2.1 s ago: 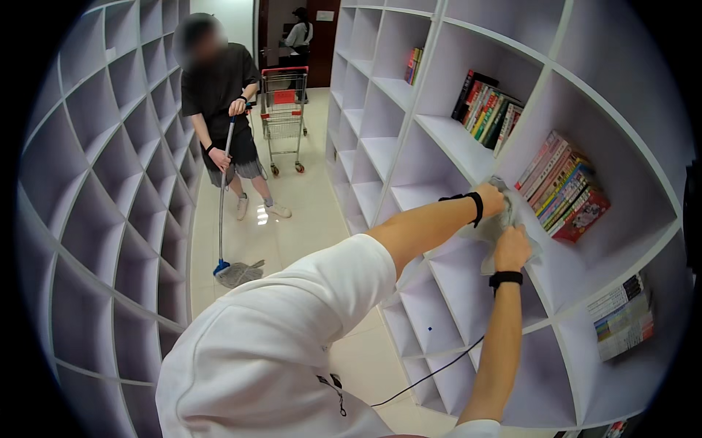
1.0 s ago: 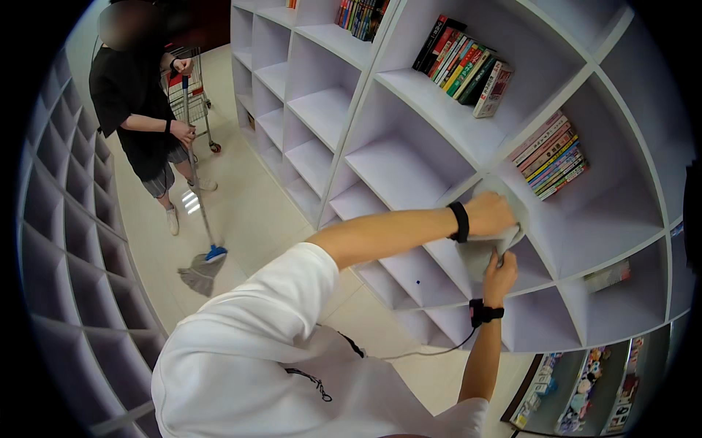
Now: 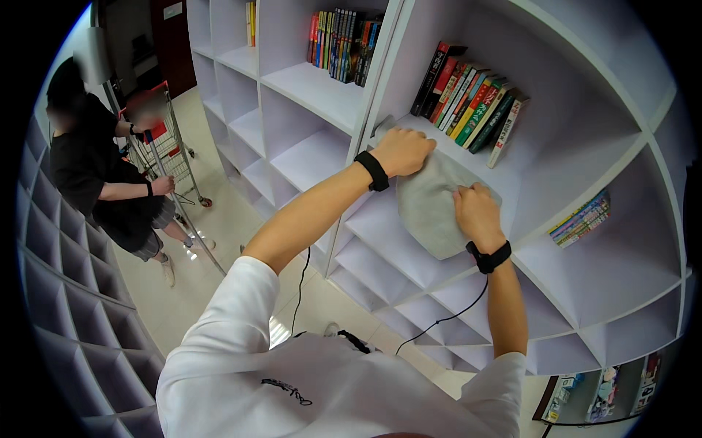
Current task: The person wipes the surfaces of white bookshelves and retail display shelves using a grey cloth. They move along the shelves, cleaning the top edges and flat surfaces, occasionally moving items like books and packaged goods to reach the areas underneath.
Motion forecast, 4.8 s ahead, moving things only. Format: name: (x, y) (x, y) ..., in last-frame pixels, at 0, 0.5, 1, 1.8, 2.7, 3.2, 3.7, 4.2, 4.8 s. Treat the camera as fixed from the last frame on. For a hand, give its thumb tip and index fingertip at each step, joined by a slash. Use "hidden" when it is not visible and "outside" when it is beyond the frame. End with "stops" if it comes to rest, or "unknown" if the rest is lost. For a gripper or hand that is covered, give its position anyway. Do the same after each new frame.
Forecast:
grey cleaning cloth: (439, 195) (437, 188) (444, 182) (447, 183) (439, 170) (432, 163) (429, 186) (451, 188) (440, 179)
left hand: (416, 151)/(425, 148) (418, 130)/(421, 129) (402, 132)/(409, 116) (428, 161)/(429, 153) (413, 162)/(411, 159) (408, 153)/(408, 146) (395, 162)/(396, 158) (436, 187)/(436, 186) (446, 179)/(447, 178)
right hand: (457, 192)/(462, 193) (473, 185)/(474, 186) (473, 182)/(477, 181) (448, 169)/(456, 160) (438, 139)/(431, 127) (436, 130)/(427, 116) (432, 146)/(428, 133) (469, 189)/(484, 195) (468, 174)/(473, 172)

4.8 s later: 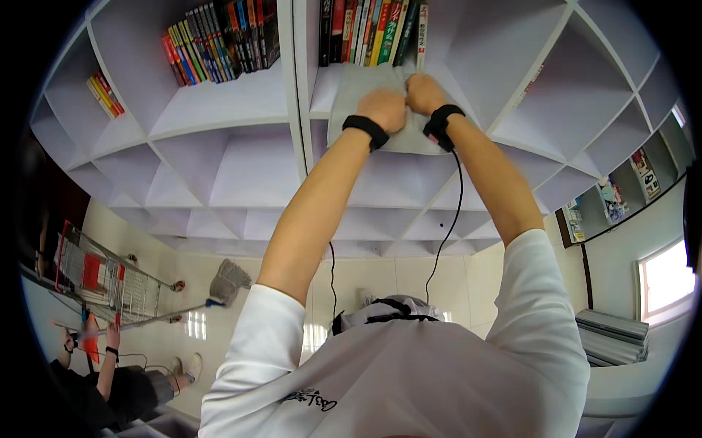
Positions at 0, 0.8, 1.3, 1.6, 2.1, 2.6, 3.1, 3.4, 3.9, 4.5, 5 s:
grey cleaning cloth: (389, 112) (409, 115) (426, 123) (438, 114) (437, 75) (433, 83) (447, 102) (445, 125) (393, 141) (335, 208) (313, 203)
left hand: (400, 110)/(397, 107) (404, 126)/(406, 111) (389, 113)/(388, 112) (419, 119)/(419, 120) (464, 111)/(458, 94) (458, 120)/(449, 101) (462, 138)/(453, 132) (451, 157)/(436, 130) (385, 185)/(387, 160) (312, 177)/(315, 166) (274, 168)/(278, 165)
right hand: (410, 94)/(412, 90) (443, 114)/(450, 116) (453, 106)/(453, 102) (457, 84)/(457, 81) (449, 39)/(449, 39) (424, 51)/(426, 50) (449, 78)/(452, 76) (453, 97)/(458, 90) (401, 99)/(408, 91) (339, 154)/(338, 144) (302, 205)/(297, 196)

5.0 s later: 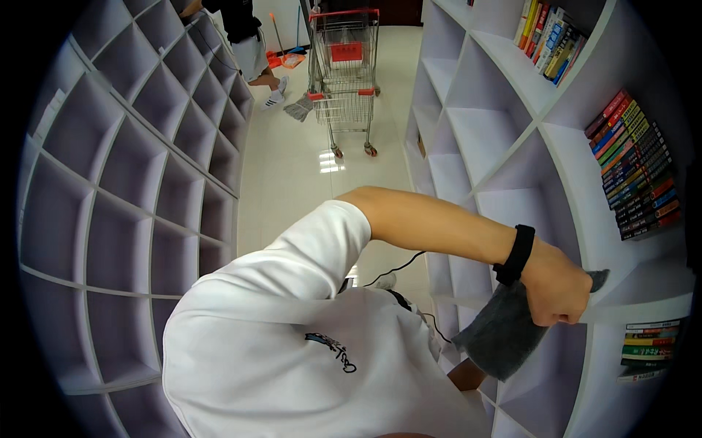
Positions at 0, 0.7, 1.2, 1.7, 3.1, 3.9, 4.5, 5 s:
grey cleaning cloth: (510, 326) (559, 234) (572, 201) (571, 199) (549, 154) (547, 164) (538, 166) (538, 164)
left hand: (554, 315)/(555, 312) (576, 188)/(576, 183) (573, 168)/(570, 159) (553, 181)/(558, 163) (525, 160)/(539, 141) (538, 169)/(548, 144) (553, 162)/(554, 142) (552, 163)/(556, 144)
right hand: (499, 297)/(506, 290) (551, 275)/(555, 272) (589, 218)/(612, 217) (583, 222)/(601, 234) (559, 144)/(570, 148) (567, 138)/(570, 141) (568, 140)/(570, 141) (574, 140)/(576, 140)

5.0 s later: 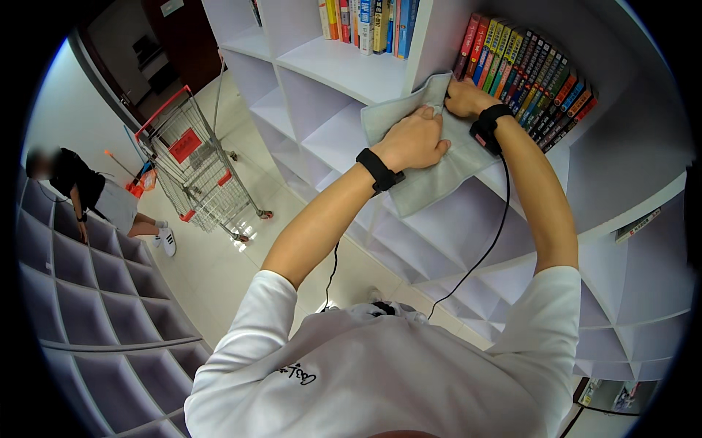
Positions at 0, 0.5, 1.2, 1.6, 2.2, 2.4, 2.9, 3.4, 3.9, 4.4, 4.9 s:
grey cleaning cloth: (428, 145) (431, 144) (441, 154) (462, 163) (479, 174) (503, 191) (498, 185) (522, 162) (501, 162) (507, 166) (525, 175)
left hand: (444, 140)/(435, 116) (446, 145)/(439, 123) (449, 163)/(440, 139) (474, 185)/(479, 166) (492, 163)/(500, 154) (507, 177)/(513, 163) (476, 155)/(475, 154) (498, 136)/(495, 133) (502, 168)/(494, 155) (486, 178)/(500, 164) (516, 216)/(530, 204)
right hand: (447, 95)/(446, 90) (445, 100)/(442, 89) (464, 128)/(460, 113) (512, 174)/(516, 166) (541, 168)/(542, 168) (554, 176)/(554, 176) (557, 190)/(557, 188) (568, 168)/(577, 156) (548, 170)/(548, 169) (553, 152)/(553, 152) (546, 158)/(547, 158)

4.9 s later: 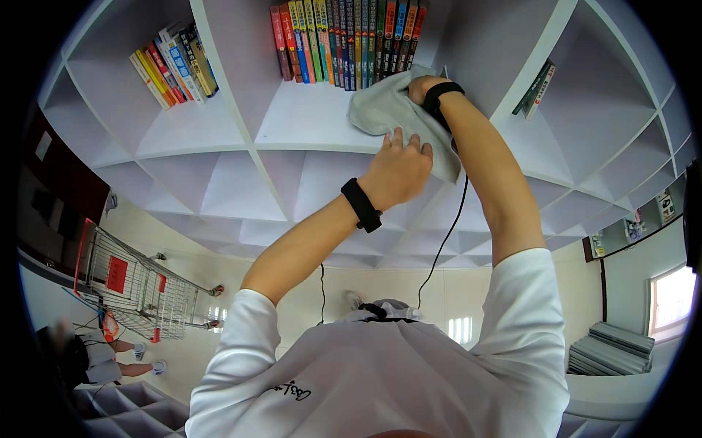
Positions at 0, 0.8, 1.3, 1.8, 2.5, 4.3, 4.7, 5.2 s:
grey cleaning cloth: (404, 118) (401, 113) (399, 108) (402, 117) (387, 153) (352, 176) (404, 157) (371, 172)
left hand: (413, 162)/(421, 142) (419, 158)/(422, 145) (420, 153)/(420, 144) (394, 161)/(393, 151) (351, 177)/(349, 165) (346, 212)/(346, 192) (363, 216)/(362, 194) (342, 231)/(336, 208)
right hand: (418, 90)/(419, 90) (423, 79)/(424, 78) (419, 75)/(421, 73) (423, 87)/(427, 88) (427, 124)/(444, 123) (369, 161)/(365, 138) (432, 156)/(433, 138) (394, 174)/(392, 162)

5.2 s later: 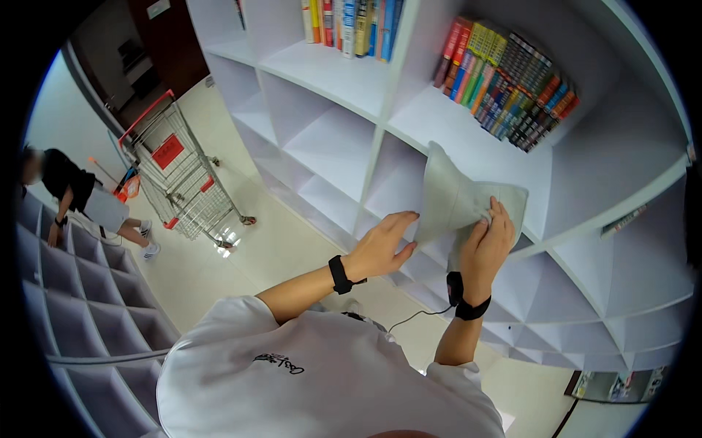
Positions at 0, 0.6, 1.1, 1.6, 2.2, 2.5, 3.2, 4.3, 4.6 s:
grey cleaning cloth: (466, 206) (321, 130) (314, 80) (311, 76) (357, 107) (375, 113) (403, 93) (327, 99) (315, 85)
left hand: (411, 240)/(418, 218) (295, 123)/(293, 117) (308, 69)/(291, 45) (296, 84)/(295, 63) (341, 105)/(349, 95) (368, 106)/(371, 102) (372, 110)/(381, 96) (311, 85)/(309, 80) (260, 103)/(261, 92)
right hand: (483, 219)/(487, 208) (361, 120)/(363, 104) (344, 63)/(350, 61) (317, 62)/(327, 60) (384, 97)/(394, 99) (406, 90)/(413, 93) (432, 70)/(440, 76) (358, 82)/(366, 86) (322, 66)/(328, 63)

